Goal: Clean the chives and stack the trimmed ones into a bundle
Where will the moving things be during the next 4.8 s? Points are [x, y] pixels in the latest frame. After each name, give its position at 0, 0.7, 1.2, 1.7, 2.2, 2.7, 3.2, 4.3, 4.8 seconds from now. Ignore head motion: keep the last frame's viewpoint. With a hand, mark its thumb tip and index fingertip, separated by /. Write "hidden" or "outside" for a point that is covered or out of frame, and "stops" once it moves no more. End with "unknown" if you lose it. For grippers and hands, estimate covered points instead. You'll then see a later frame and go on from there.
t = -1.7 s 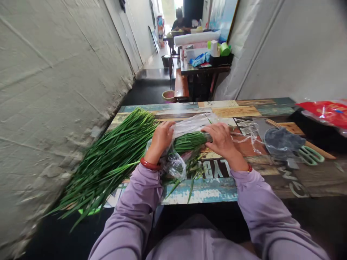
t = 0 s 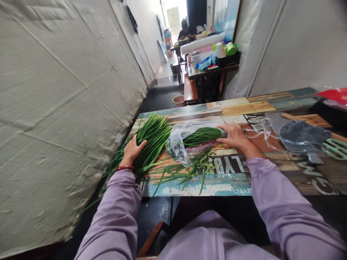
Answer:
loose pile of green chives: [143, 144] [147, 142] [150, 144] [159, 140] [160, 141] [140, 150] stops
tied bunch of green chives: [195, 137] [202, 139] [202, 139] [206, 141] [213, 130] [198, 106] [174, 140] [179, 134] [175, 143]
clear plastic bag with red print: [185, 136] [194, 139] [194, 139] [197, 140] [205, 128] [193, 101] [169, 134] [170, 132] [167, 140]
left hand: [145, 142]/[136, 136] [160, 154]/[154, 135] [152, 124]/[146, 128] [177, 122]/[177, 121] [153, 128]/[152, 124] [169, 168]/[170, 161] [181, 161]/[184, 154] [193, 142]/[194, 131] [199, 146]/[199, 137]
right hand: [217, 139]/[217, 129] [224, 139]/[223, 129] [223, 139]/[222, 129] [225, 140]/[222, 129] [234, 131]/[234, 120] [219, 122]/[228, 107] [200, 141]/[197, 130] [218, 120]/[214, 119] [201, 134]/[198, 134]

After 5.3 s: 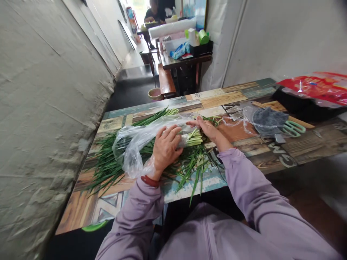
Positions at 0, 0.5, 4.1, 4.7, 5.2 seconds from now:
tied bunch of green chives: [160, 143] [147, 131] hidden [174, 166] [176, 167]
clear plastic bag with red print: [144, 142] [125, 143] [135, 145] stops
clear plastic tie strip: hidden [166, 116] hidden [181, 126] [185, 129]
left hand: [181, 148]/[184, 140] [169, 125]/[162, 115] unknown
right hand: [195, 118]/[186, 125] [187, 129]/[185, 124] [205, 115]/[204, 109] [186, 129]/[188, 129] [188, 125]/[191, 127]

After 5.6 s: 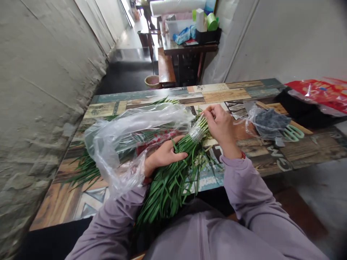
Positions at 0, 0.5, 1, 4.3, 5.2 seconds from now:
tied bunch of green chives: [172, 170] [169, 163] [169, 162] [166, 161] [169, 162]
clear plastic tie strip: [197, 132] [190, 120] [187, 119] [202, 118] [204, 123]
left hand: [189, 156]/[190, 138] [174, 144]/[178, 131] [177, 142]/[179, 132] [173, 141]/[177, 133] [172, 152]/[183, 141]
right hand: [204, 112]/[205, 114] [216, 104]/[215, 108] [199, 116]/[205, 109] [237, 101]/[234, 106] [229, 103]/[228, 106]

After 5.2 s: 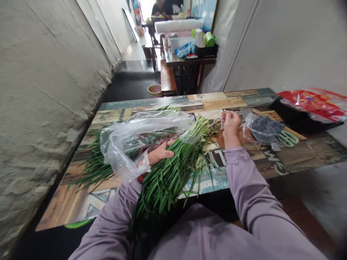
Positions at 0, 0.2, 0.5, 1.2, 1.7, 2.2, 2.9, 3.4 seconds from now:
tied bunch of green chives: [172, 163] [174, 162] [176, 159] [182, 153] [176, 157] [187, 161] [168, 154] [179, 161]
clear plastic tie strip: [205, 129] [201, 123] [196, 122] [195, 122] [189, 123] [208, 127] [183, 121] [186, 121]
right hand: [228, 110]/[227, 112] [216, 116]/[217, 116] [201, 121]/[204, 122] [188, 125]/[196, 125] [193, 124]/[195, 129] [215, 110]/[214, 114] [202, 120]/[201, 124] [182, 132]/[179, 128]

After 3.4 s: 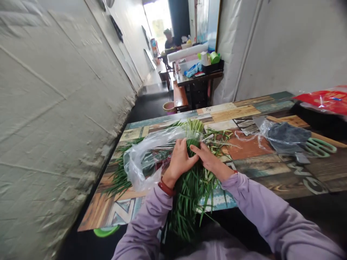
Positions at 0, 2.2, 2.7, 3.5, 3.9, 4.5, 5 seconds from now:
tied bunch of green chives: [189, 173] hidden hidden [192, 146] [191, 141] [188, 144] [178, 145]
clear plastic bag with red print: [149, 153] [167, 139] [181, 130] [164, 128] stops
clear plastic tie strip: [194, 135] hidden hidden [206, 123] [210, 125] [275, 124] [290, 144]
left hand: [197, 154]/[192, 141] [183, 134]/[178, 136] [185, 127]/[178, 125] [193, 164]/[189, 140] [174, 149]/[183, 136] [177, 165]/[178, 146] [218, 210]/[219, 194]

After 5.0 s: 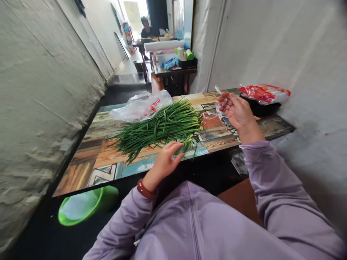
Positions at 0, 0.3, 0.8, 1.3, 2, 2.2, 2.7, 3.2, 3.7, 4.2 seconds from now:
clear plastic bag with red print: [141, 107] [141, 107] [141, 107] [141, 107] [141, 107] [141, 107] [141, 107] [158, 87] [182, 87] [224, 98]
clear plastic tie strip: [221, 107] [211, 121] [207, 130] [205, 127] [192, 139] [189, 136] [188, 127] [186, 132] [179, 125] [210, 141]
left hand: [182, 153]/[184, 145] [199, 160]/[201, 150] [174, 134]/[175, 128] [175, 138]/[177, 134] [190, 136]/[186, 144] [188, 131]/[184, 139] [188, 125]/[185, 132] [184, 129]/[183, 135] [182, 122]/[180, 123] [214, 120]/[212, 118]
right hand: [229, 93]/[224, 95] [213, 121]/[211, 122] [207, 132]/[205, 132] [208, 130]/[205, 128] [201, 134]/[197, 132] [209, 121]/[208, 112] [197, 103]/[196, 100] [160, 91]/[160, 89] [193, 118]/[192, 119] [219, 131]/[215, 127]

